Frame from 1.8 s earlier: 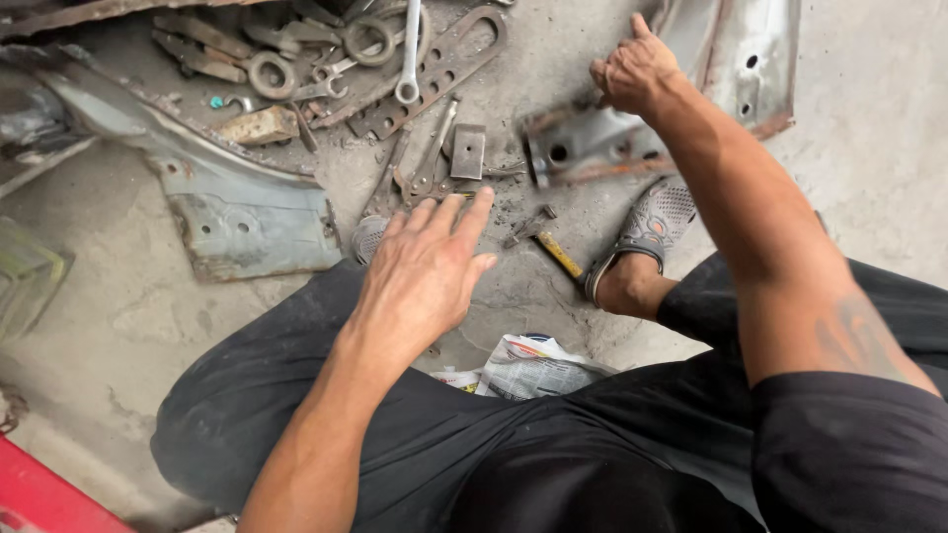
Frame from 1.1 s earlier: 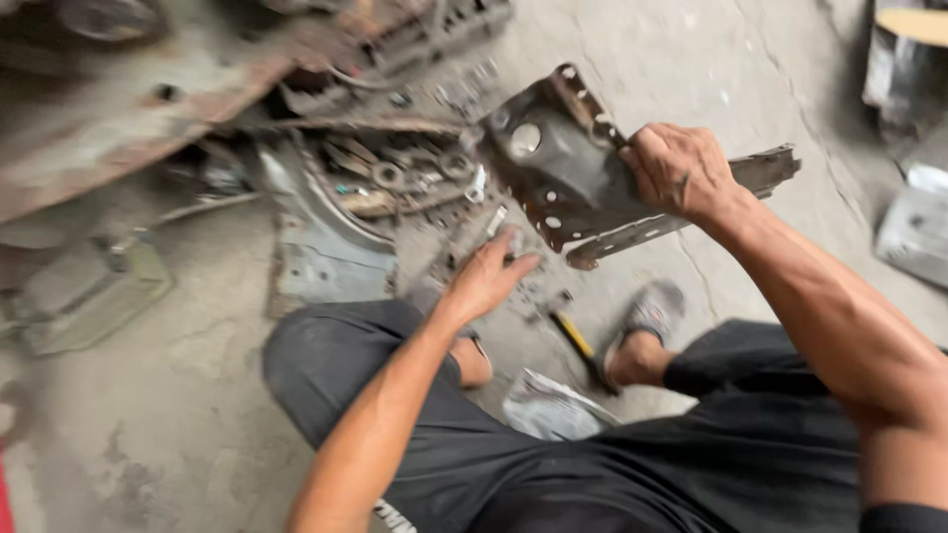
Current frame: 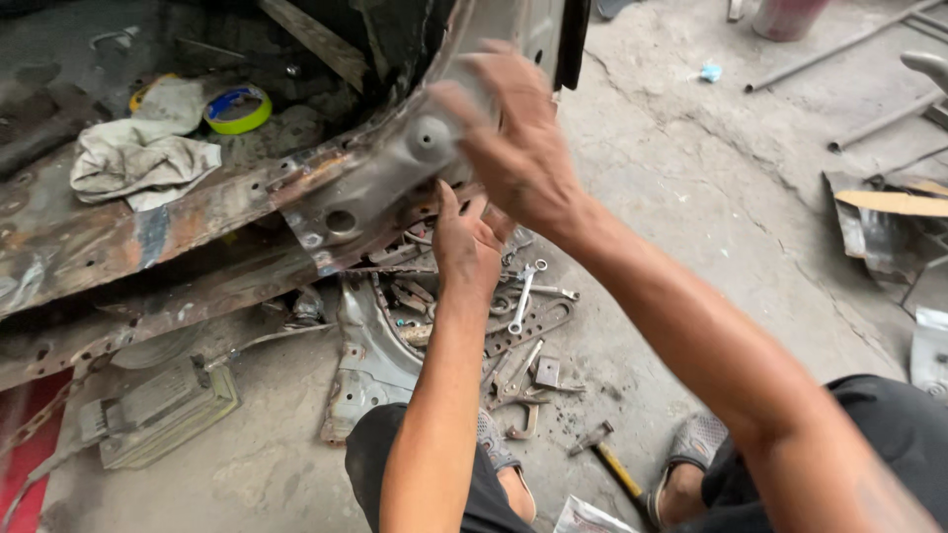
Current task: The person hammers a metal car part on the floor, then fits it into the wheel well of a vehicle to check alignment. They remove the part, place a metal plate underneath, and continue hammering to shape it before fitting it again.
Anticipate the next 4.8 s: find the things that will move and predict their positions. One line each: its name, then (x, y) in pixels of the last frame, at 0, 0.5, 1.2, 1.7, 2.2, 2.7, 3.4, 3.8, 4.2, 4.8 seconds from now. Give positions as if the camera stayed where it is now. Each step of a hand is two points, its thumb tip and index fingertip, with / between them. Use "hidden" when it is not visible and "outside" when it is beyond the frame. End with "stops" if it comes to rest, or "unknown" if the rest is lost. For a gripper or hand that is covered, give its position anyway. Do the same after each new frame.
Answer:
curved gray sheet-metal car panel with rusty edges: (474, 96) (455, 106) (449, 107) (438, 113) (434, 97) (430, 98) (426, 101) (416, 104) (449, 113) (444, 145)
left hand: (436, 182)/(475, 167) (418, 242)/(421, 233) (301, 208)/(295, 220) (285, 220)/(281, 233) (279, 234)/(279, 221) (273, 239)/(275, 245) (242, 247)/(247, 287) (233, 252)/(240, 279) (272, 252)/(288, 261) (334, 265)/(315, 253)
right hand: (464, 133)/(450, 87) (474, 128)/(507, 77) (444, 141)/(489, 75) (436, 150)/(478, 85) (440, 148)/(482, 81) (435, 151)/(478, 83) (429, 152)/(475, 82) (430, 150)/(474, 79) (454, 156)/(507, 75) (466, 152)/(490, 115)

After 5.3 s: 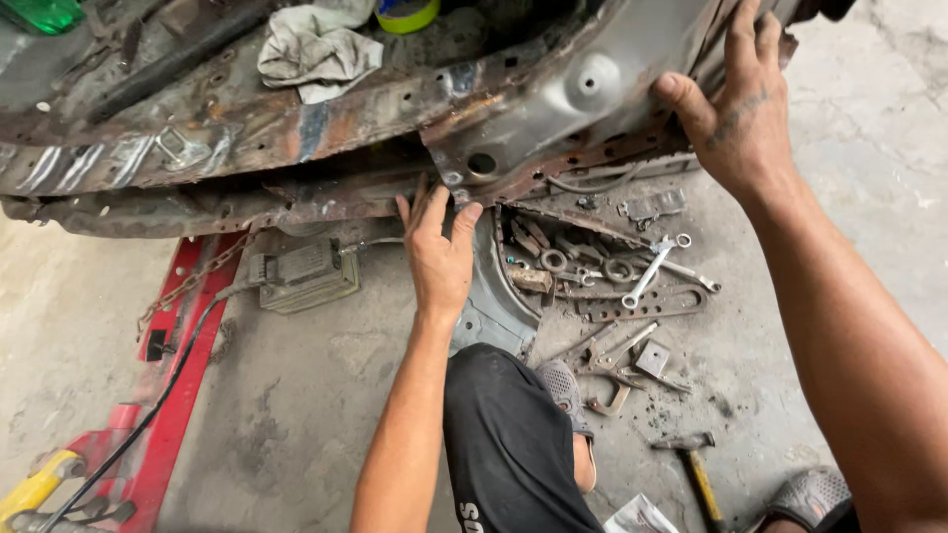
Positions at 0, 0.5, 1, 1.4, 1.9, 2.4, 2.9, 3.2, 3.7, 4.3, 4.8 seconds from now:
curved gray sheet-metal car panel with rusty edges: (659, 37) (656, 32) (638, 65) (649, 56) (645, 53) (668, 25) (667, 26) (670, 23) (685, 13) (691, 6) (694, 12)
left hand: (477, 204)/(453, 178) (479, 202)/(455, 177) (449, 211)/(437, 189) (477, 210)/(453, 186) (475, 212)/(453, 191) (475, 210)/(456, 191) (480, 211)/(456, 191) (483, 211)/(453, 181) (461, 201)/(452, 180) (478, 201)/(466, 182) (477, 208)/(463, 189)
right hand: (659, 92)/outside (659, 93)/outside (669, 96)/(721, 14) (664, 86)/outside (664, 94)/(730, 9) (656, 94)/outside (652, 101)/outside (659, 96)/outside (676, 90)/outside (686, 86)/outside (682, 90)/outside

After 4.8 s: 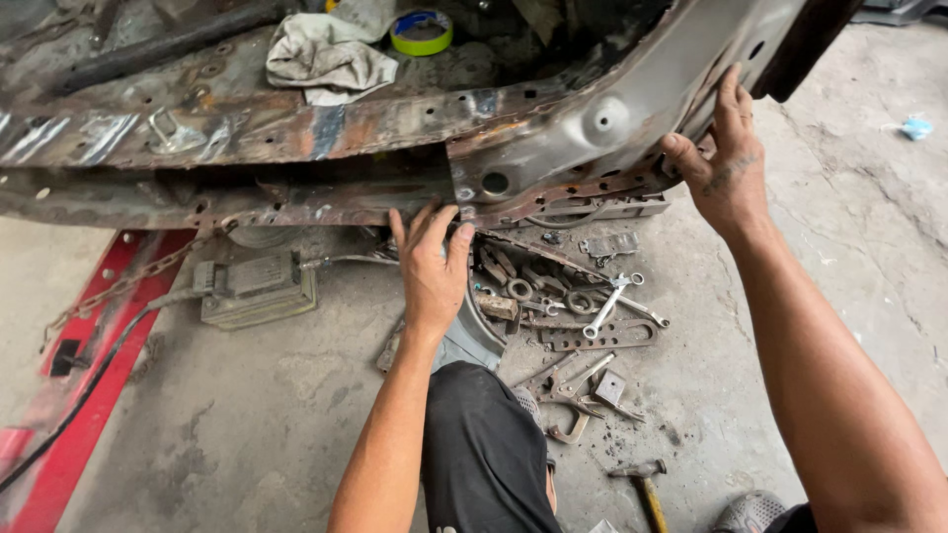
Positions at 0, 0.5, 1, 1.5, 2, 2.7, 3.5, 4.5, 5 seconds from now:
left hand: (469, 227)/(455, 208) (464, 228)/(452, 210) (456, 230)/(445, 213) (458, 229)/(445, 210) (458, 230)/(444, 210) (457, 229)/(442, 211) (420, 224)/(420, 200) (452, 227)/(441, 205) (453, 227)/(442, 206)
right hand: (657, 141)/(740, 61) (649, 147)/(732, 67) (646, 144)/(721, 71) (643, 146)/(713, 76) stops

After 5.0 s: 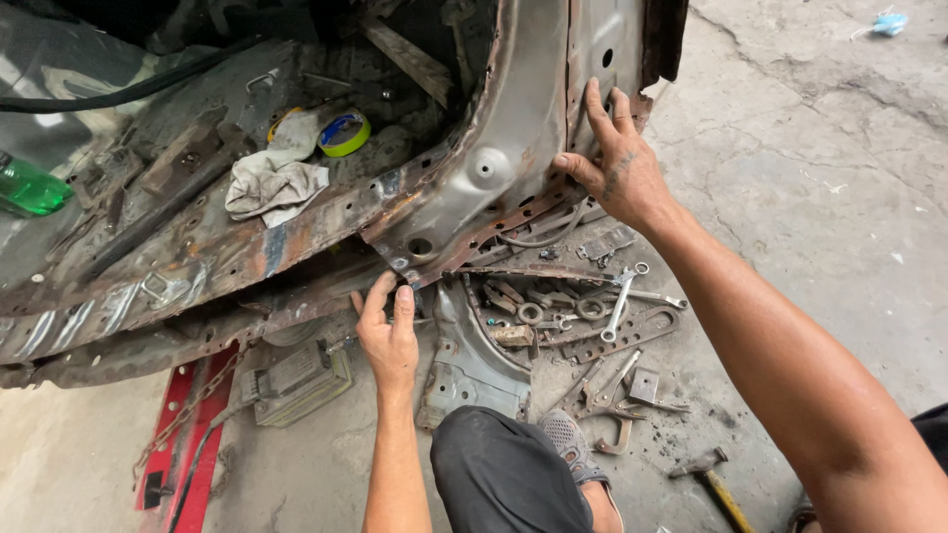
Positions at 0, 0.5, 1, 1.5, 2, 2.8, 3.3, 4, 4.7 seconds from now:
curved gray sheet-metal car panel with rusty edges: (542, 107) (538, 111) (531, 121) (528, 122) (530, 123) (529, 123) (527, 132) (523, 145) (529, 129)
left hand: (408, 288)/(400, 271) (405, 290)/(401, 273) (399, 291)/(399, 276) (396, 287)/(402, 290) (398, 288)/(400, 280) (400, 288)/(403, 286) (415, 292)/(402, 277) (424, 288)/(406, 275) (425, 283)/(399, 265)
right hand: (553, 163)/(596, 80) (554, 164)/(593, 82) (560, 173)/(589, 92) (561, 174)/(587, 94) (562, 174)/(587, 93) (563, 174)/(588, 94) (568, 175)/(587, 94) (574, 174)/(581, 114) (553, 167)/(584, 88)

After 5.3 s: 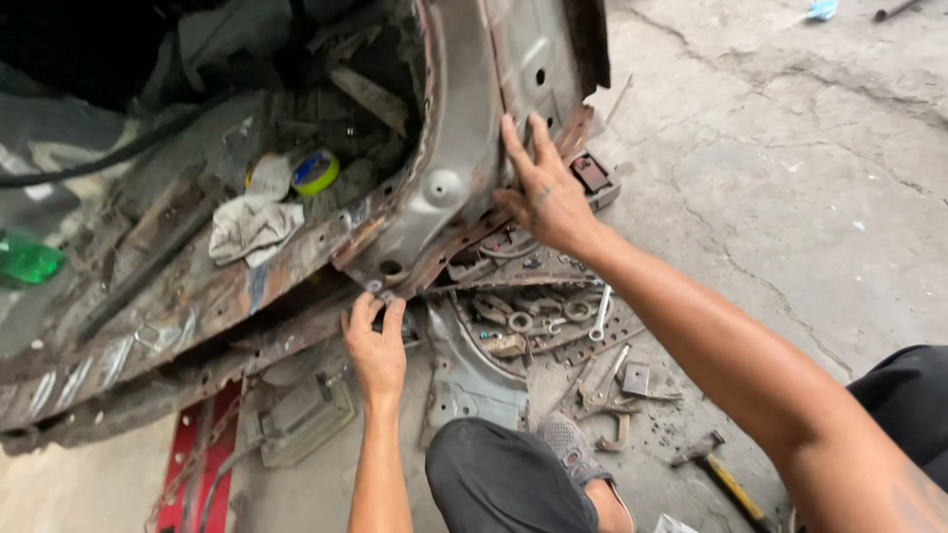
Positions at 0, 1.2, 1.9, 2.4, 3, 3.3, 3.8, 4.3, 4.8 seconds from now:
curved gray sheet-metal car panel with rusty edges: (486, 126) (483, 107) (482, 103) (476, 106) (479, 105) (480, 103) (480, 109) stops
left hand: (399, 302)/(376, 291) outside (447, 14)/outside (443, 2)/outside (460, 9)/outside (466, 14)/outside (455, 18)/outside (439, 28)/outside (440, 25)/outside
right hand: (499, 197)/(511, 117) (494, 213)/(505, 142) (499, 206)/(506, 139) (501, 209)/(505, 140) (495, 209)/(507, 138) (494, 209)/(507, 138) (495, 210)/(508, 138) (494, 214)/(505, 144) (508, 225)/(506, 153)

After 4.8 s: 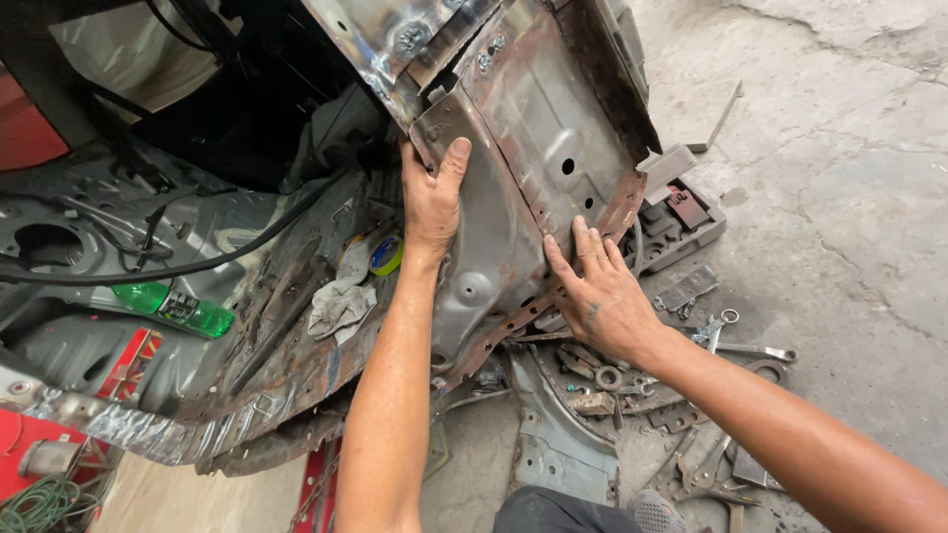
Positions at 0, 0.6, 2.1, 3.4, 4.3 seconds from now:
curved gray sheet-metal car panel with rusty edges: (514, 204) (510, 209) (507, 205) (807, 334) outside
left hand: (462, 143)/(440, 118) (449, 146)/(426, 115) (452, 177)/(423, 164) (628, 274)/(625, 256) (823, 522)/(837, 464)
right hand: (560, 303)/(548, 237) (577, 305)/(559, 250) (578, 317)/(562, 256) outside/(929, 260) outside

